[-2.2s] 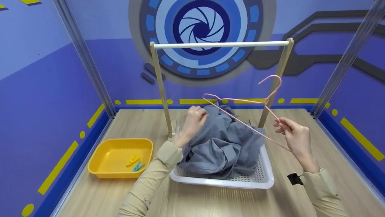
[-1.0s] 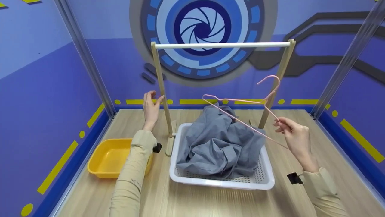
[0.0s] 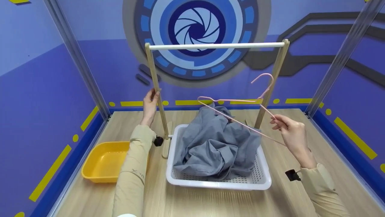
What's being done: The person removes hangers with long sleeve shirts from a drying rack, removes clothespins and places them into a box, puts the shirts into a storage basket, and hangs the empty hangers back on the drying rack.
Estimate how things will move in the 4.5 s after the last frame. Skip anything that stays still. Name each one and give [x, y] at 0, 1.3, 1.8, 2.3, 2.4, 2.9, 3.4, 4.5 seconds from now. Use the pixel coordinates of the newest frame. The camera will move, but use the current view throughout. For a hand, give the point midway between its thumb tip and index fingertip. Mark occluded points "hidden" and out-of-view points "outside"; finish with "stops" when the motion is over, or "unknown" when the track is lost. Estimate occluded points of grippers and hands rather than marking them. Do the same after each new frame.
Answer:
pink wire hanger: [251, 113] [249, 83] [249, 79] [249, 86] [249, 86] [248, 86] [246, 88] [243, 90]
right hand: [274, 121] [268, 86] [265, 82] [264, 88] stops

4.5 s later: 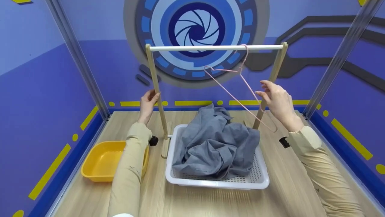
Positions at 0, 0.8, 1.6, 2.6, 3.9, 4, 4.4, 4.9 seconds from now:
left hand: [161, 94] [161, 89] [205, 114] [212, 127] [207, 131] [206, 130] [206, 130] [204, 125]
right hand: [261, 90] [242, 100] [215, 139] [227, 129] [228, 129] [228, 129] [228, 130] [230, 124]

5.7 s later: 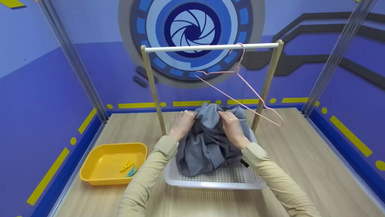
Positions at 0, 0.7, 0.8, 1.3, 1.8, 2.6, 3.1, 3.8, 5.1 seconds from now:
gray long sleeve shirt: [212, 139] [212, 135] [213, 135] [213, 134] [213, 142] [214, 150] stops
left hand: [196, 120] [198, 115] [199, 114] [201, 111] [202, 122] [205, 144] [209, 158] [205, 172] [210, 130]
right hand: [222, 116] [223, 111] [223, 109] [223, 108] [223, 118] [219, 138] [220, 155] [223, 168] [218, 125]

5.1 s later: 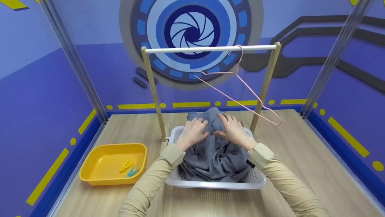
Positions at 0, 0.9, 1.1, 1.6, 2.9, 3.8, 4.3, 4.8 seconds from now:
left hand: [209, 131] [206, 125] [205, 125] [206, 126] [201, 130] [200, 126] [202, 129] [203, 138]
right hand: [217, 125] [219, 125] [219, 126] [218, 128] [218, 129] [219, 125] [222, 129] [222, 137]

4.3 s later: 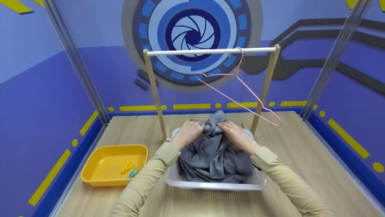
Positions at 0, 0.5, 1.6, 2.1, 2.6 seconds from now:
gray long sleeve shirt: [214, 151] [215, 155] [215, 160] stops
left hand: [202, 131] [204, 140] [206, 149] [208, 153] [205, 160]
right hand: [222, 130] [223, 138] [222, 149] [224, 156] [224, 157]

